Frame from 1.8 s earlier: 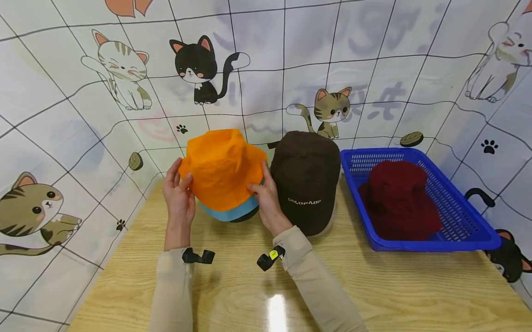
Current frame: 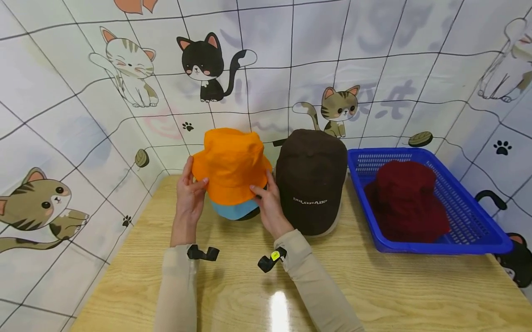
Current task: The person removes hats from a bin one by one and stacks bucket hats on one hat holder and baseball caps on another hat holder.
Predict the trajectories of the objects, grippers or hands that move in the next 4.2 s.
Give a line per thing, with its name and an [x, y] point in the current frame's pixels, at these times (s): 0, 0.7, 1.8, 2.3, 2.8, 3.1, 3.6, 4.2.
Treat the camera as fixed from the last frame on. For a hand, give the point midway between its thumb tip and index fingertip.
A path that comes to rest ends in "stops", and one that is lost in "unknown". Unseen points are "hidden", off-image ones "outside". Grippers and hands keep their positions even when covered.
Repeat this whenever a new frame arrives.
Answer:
left hand: [203, 168] [209, 181] [202, 181] [201, 181] [190, 169] [204, 163] [298, 189] [380, 208]
right hand: [263, 175] [261, 184] [259, 191] [255, 194] [262, 197] [308, 187] [397, 170] [416, 190]

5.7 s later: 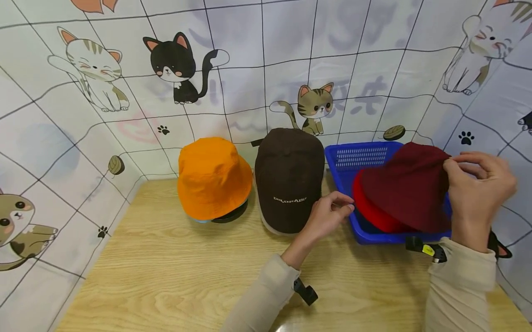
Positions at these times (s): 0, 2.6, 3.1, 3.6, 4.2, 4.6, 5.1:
maroon bucket hat: [409, 186] [417, 160] [398, 156] [337, 151] [251, 146] [211, 144] [204, 157]
left hand: [358, 205] [369, 167] [345, 167] [285, 170] [210, 165] [179, 164] [173, 168]

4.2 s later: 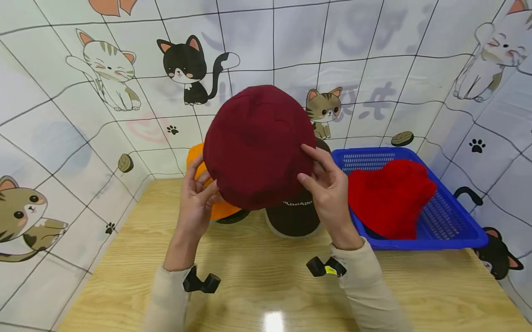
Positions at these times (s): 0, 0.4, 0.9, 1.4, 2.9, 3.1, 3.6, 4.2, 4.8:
maroon bucket hat: [259, 148] [220, 145] [211, 157] [212, 163] [219, 174] stops
left hand: [219, 165] [187, 164] [181, 168] [179, 170] [192, 188] [190, 185] [189, 181] [193, 188] [191, 188]
right hand: [306, 160] [265, 161] [249, 165] [250, 170] [249, 189] [249, 190] [246, 190] [248, 193] [249, 195]

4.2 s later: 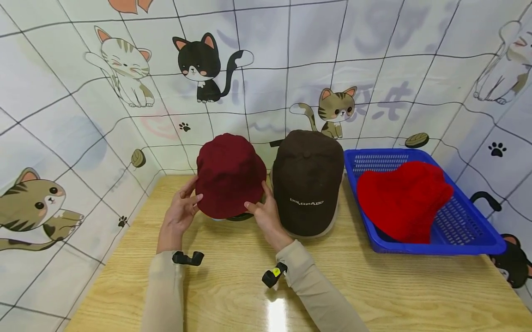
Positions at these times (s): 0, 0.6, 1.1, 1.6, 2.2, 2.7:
left hand: [203, 185] [202, 185] [196, 181] [199, 169] [275, 186] [358, 206]
right hand: [258, 191] [259, 194] [258, 194] [268, 188] [390, 169] [447, 175]

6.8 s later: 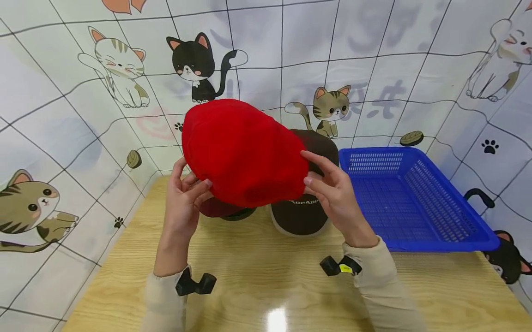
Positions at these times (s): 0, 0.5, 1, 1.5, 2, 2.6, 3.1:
bright red bucket hat: [244, 154] [215, 151] [218, 154] [220, 154] [223, 158] [224, 166] [226, 171]
left hand: [206, 164] [177, 159] [181, 161] [186, 164] [186, 165] [192, 174] [197, 179]
right hand: [308, 165] [265, 161] [260, 166] [256, 171] [255, 176] [253, 183] [254, 186]

